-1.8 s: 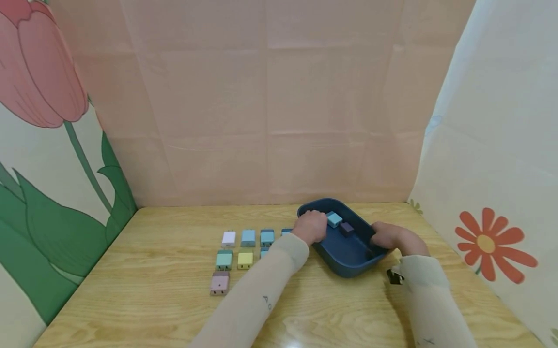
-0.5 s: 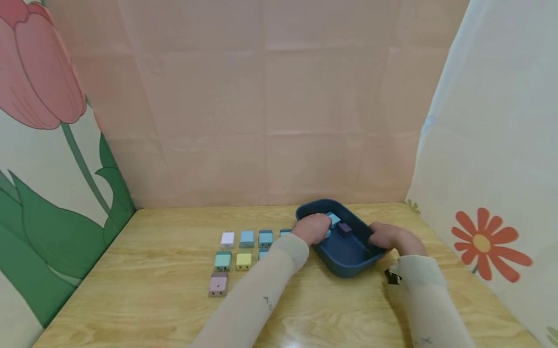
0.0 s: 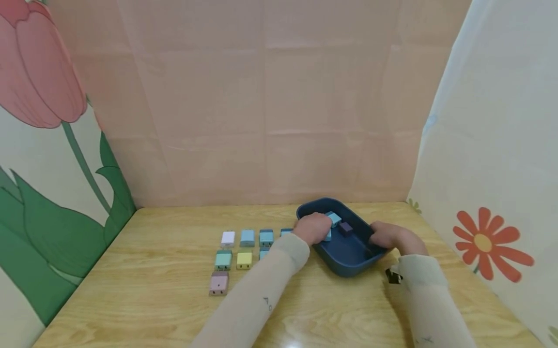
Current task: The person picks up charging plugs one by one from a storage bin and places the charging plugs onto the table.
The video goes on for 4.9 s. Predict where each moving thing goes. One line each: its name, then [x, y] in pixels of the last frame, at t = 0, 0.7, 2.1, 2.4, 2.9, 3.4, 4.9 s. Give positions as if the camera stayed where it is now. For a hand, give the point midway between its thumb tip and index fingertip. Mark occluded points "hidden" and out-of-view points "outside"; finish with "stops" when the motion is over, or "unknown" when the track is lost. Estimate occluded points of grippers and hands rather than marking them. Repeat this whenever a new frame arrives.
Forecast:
light blue charging plug: [328, 236] [329, 238] [330, 235] [329, 236] [331, 231] [331, 227] [298, 228]
left hand: [339, 233] [341, 237] [340, 238] [340, 235] [344, 225] [344, 218] [315, 228]

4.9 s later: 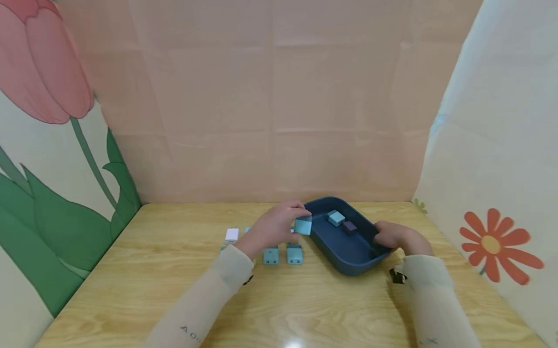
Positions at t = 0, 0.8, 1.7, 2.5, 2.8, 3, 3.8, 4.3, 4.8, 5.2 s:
light blue charging plug: [303, 226] [245, 241] [238, 260] [246, 277] stops
left hand: [319, 226] [261, 243] [254, 261] [261, 278] stops

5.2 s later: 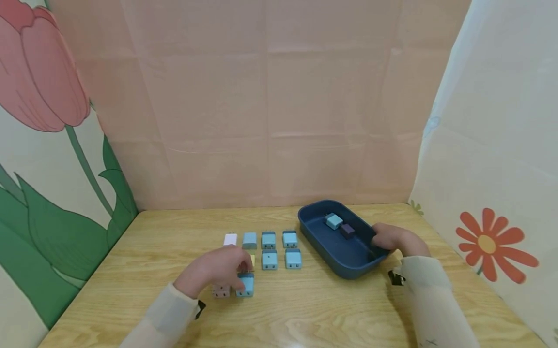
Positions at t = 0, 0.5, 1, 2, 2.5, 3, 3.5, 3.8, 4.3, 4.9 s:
left hand: [262, 282] [287, 265] [335, 251] [369, 239] [372, 239] [371, 240] [368, 240] [366, 241] stops

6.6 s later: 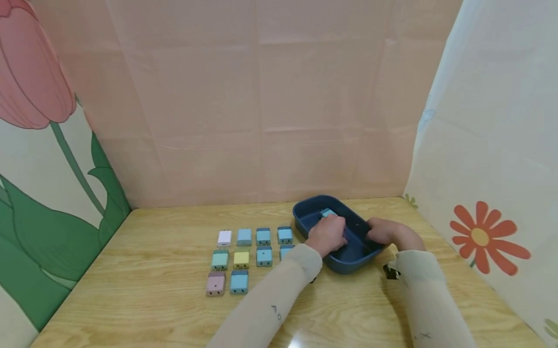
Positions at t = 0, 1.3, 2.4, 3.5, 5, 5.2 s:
dark purple charging plug: [344, 235] [347, 234] [338, 224] [305, 235] [273, 259] [269, 264]
left hand: [360, 238] [361, 236] [356, 225] [322, 237] [290, 261] [288, 267]

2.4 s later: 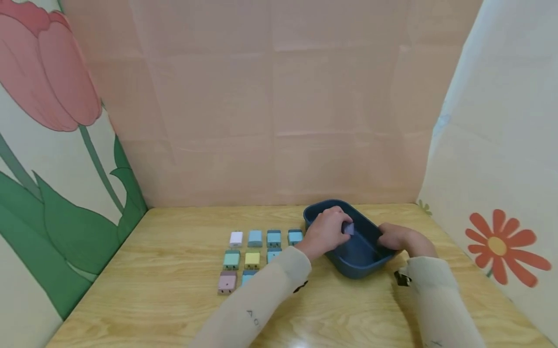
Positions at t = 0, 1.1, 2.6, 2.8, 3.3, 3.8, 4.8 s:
dark purple charging plug: [348, 228] [315, 237] [283, 260] [279, 265] [277, 274] [277, 280] [278, 281]
left hand: [366, 229] [332, 240] [300, 263] [297, 269] [294, 277] [294, 284] [295, 286]

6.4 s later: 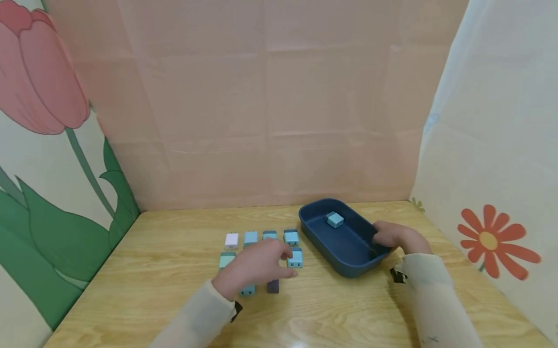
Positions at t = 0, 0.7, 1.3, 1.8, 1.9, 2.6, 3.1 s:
left hand: [310, 267] [354, 229] [356, 225] [356, 228] stops

